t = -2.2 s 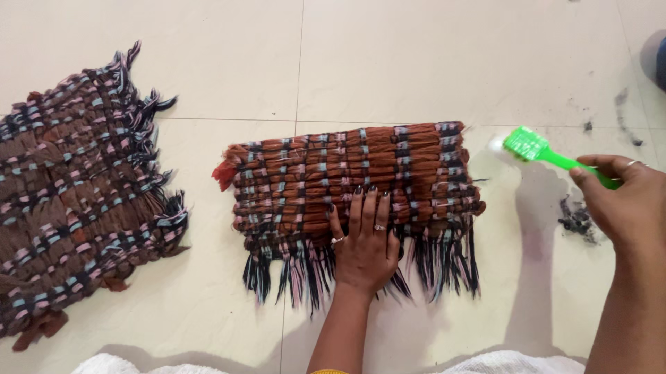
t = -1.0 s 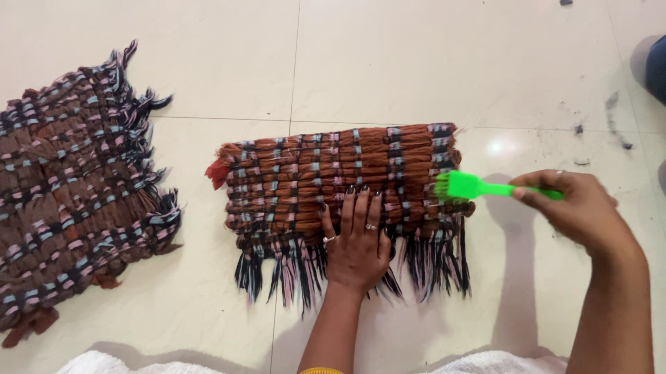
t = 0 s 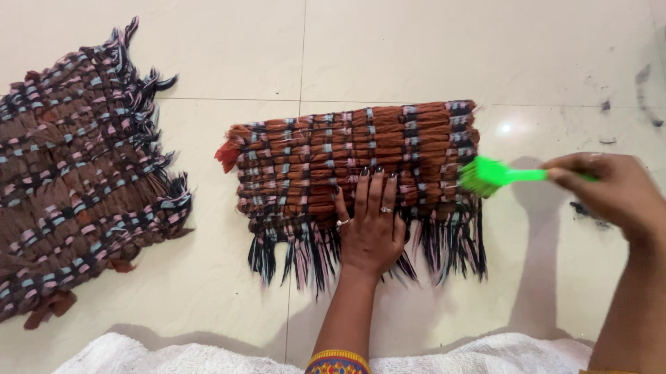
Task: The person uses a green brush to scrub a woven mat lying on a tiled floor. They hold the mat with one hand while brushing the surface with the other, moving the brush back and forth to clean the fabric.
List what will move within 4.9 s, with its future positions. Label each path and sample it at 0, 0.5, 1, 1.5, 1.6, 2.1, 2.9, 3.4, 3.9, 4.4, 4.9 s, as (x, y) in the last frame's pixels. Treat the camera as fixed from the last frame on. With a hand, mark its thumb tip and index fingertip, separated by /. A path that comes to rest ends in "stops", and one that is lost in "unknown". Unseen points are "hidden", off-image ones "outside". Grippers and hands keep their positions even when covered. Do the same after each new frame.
green scrub brush: (516, 176) (543, 164) (531, 136) (520, 141) (532, 129) (519, 144) (567, 183) (534, 183) (547, 177) (547, 141) (526, 131)
left hand: (399, 220)/(390, 179) (395, 220)/(386, 180) (396, 219)/(388, 180) (397, 222)/(388, 182) (397, 221)/(389, 181) (397, 220)/(389, 180) (401, 220)/(392, 180) (400, 220)/(392, 180) (400, 219)/(392, 179) (371, 186)/(311, 178) (371, 168)/(325, 117)
right hand: (557, 179)/(556, 175) (568, 178)/(579, 176) (546, 145)/(546, 138) (526, 154)/(533, 142) (530, 141)/(538, 127) (541, 154)/(540, 147) (591, 186)/(593, 184) (570, 190)/(571, 189) (570, 176)/(579, 174) (573, 152)/(578, 143) (555, 141)/(551, 131)

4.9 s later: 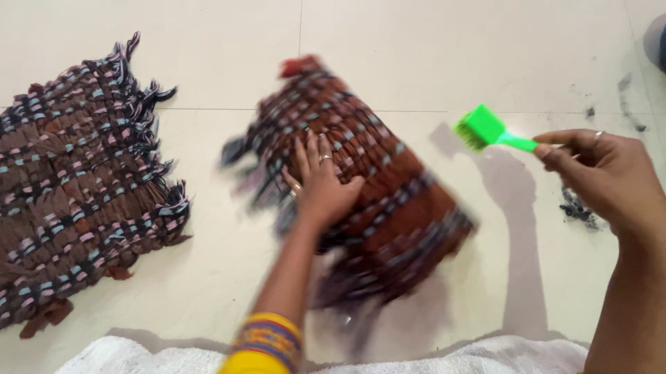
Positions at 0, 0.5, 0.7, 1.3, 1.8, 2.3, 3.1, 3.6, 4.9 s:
green scrub brush: (514, 141) (429, 202) (428, 202) (430, 182) (407, 177) (429, 150) (464, 140) (437, 163) (426, 157)
folded rust-red woven mat: (349, 185) (351, 171) stops
left hand: (365, 180)/(319, 132) (353, 175)/(376, 151) (326, 197)/(310, 162) (327, 204)/(308, 166) (329, 208)/(311, 168) (329, 210)/(315, 172) (333, 215)/(319, 172) (332, 217)/(319, 174) (339, 226)/(336, 179)
right hand: (542, 151)/(538, 141) (448, 209)/(448, 204) (448, 207)/(446, 199) (454, 189)/(449, 178) (440, 185)/(433, 172) (449, 170)/(447, 152) (478, 159)/(486, 145) (460, 182)/(461, 164) (457, 177)/(453, 163)

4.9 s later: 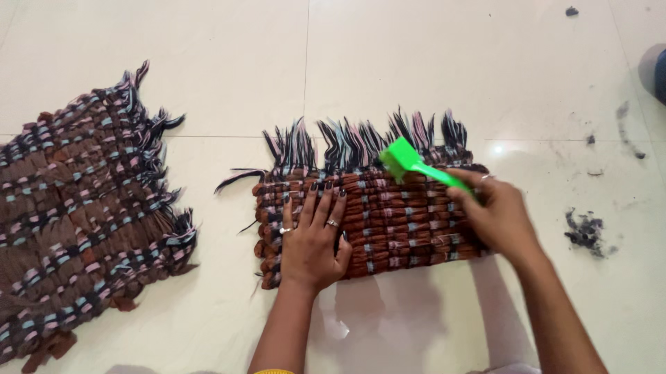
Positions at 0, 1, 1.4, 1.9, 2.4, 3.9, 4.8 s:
green scrub brush: (429, 171) (468, 183) (432, 214) (488, 159) (484, 155) (481, 148) (494, 153)
folded rust-red woven mat: (373, 211) (377, 209) (337, 209) (335, 213) (341, 218) (347, 217) (349, 217)
left hand: (341, 240)/(340, 194) (337, 229)/(341, 186) (309, 185)/(304, 152) (346, 190)/(312, 158) (358, 200)/(332, 160) (366, 204)/(343, 162) (367, 208)/(350, 165)
right hand: (460, 193)/(456, 178) (489, 201)/(485, 186) (454, 228)/(444, 220) (509, 184)/(505, 164) (503, 178)/(505, 162) (487, 175)/(488, 167) (505, 178)/(508, 172)

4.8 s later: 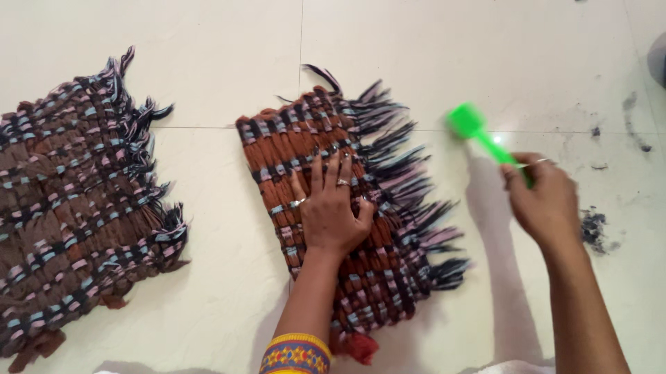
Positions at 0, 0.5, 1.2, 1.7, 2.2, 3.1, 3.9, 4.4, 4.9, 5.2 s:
green scrub brush: (489, 144) (488, 141) (465, 115) (477, 125) (459, 140) (484, 152) (495, 187) (501, 196) (501, 204) (464, 230)
left hand: (362, 202)/(344, 159) (370, 212)/(360, 168) (372, 214)/(363, 169) (370, 209)/(359, 166) (364, 202)/(349, 161) (364, 200)/(347, 159) (361, 197)/(343, 159) stops
right hand: (500, 170)/(503, 164) (504, 162)/(509, 157) (475, 161)/(474, 141) (499, 154)/(496, 150) (484, 164)/(478, 170) (524, 162)/(523, 170) (523, 195)/(554, 193) (523, 198)/(538, 191) (523, 208)/(540, 201) (486, 227)/(495, 227)

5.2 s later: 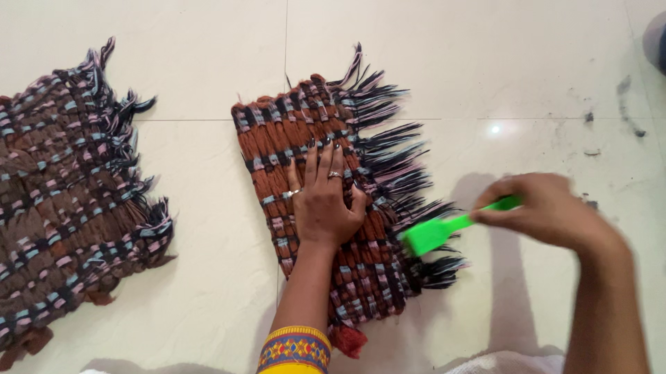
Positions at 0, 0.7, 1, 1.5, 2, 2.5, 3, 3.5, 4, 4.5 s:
green scrub brush: (458, 223) (481, 243) (500, 226) (517, 193) (522, 173) (508, 159) (484, 148) (481, 141) (488, 135) (483, 134)
right hand: (480, 220)/(488, 220) (494, 240)/(501, 231) (518, 224)/(529, 225) (533, 195)/(555, 198) (531, 176)/(554, 175) (518, 161)/(533, 161) (508, 153)/(511, 154) (493, 158)/(502, 148) (497, 158)/(504, 151) (491, 152)/(504, 149)

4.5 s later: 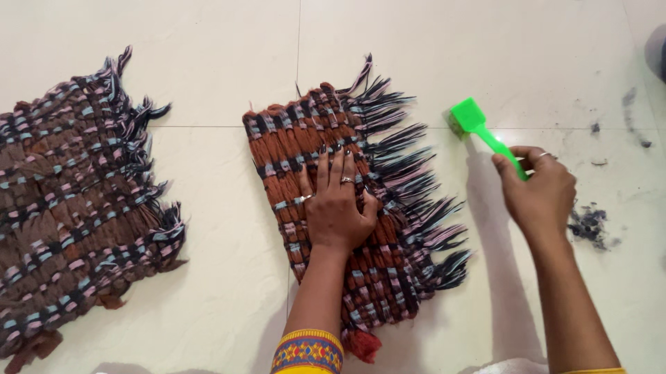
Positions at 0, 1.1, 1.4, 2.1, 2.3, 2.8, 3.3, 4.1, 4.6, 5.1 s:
green scrub brush: (490, 140) (421, 198) (418, 191) (424, 200) (397, 215) (383, 209) (379, 118) (387, 105) (347, 141) (381, 122)
folded rust-red woven mat: (341, 208) (341, 208) (341, 208) (345, 206) (340, 207) (337, 176) (327, 100) (331, 71) stops
dark brown woven mat: (71, 208) (71, 208) (71, 208) (71, 208) (71, 208) (71, 208) (71, 208) (71, 208) (65, 217) (297, 193)
left hand: (364, 195)/(346, 156) (365, 187)/(347, 149) (363, 186)/(348, 150) (302, 168)/(255, 150) (295, 169)/(238, 154) (296, 204)/(284, 174) (286, 147)/(271, 113) (221, 146)/(184, 113) (141, 180)/(113, 170) (369, 158)/(345, 150)
right hand: (498, 158)/(511, 156) (521, 140)/(569, 109) (422, 200)/(438, 175) (413, 218)/(424, 212) (381, 241)/(401, 211) (381, 240)/(386, 195) (390, 134)/(388, 107) (392, 119)/(397, 89) (351, 151)/(351, 137) (380, 128)/(373, 137)

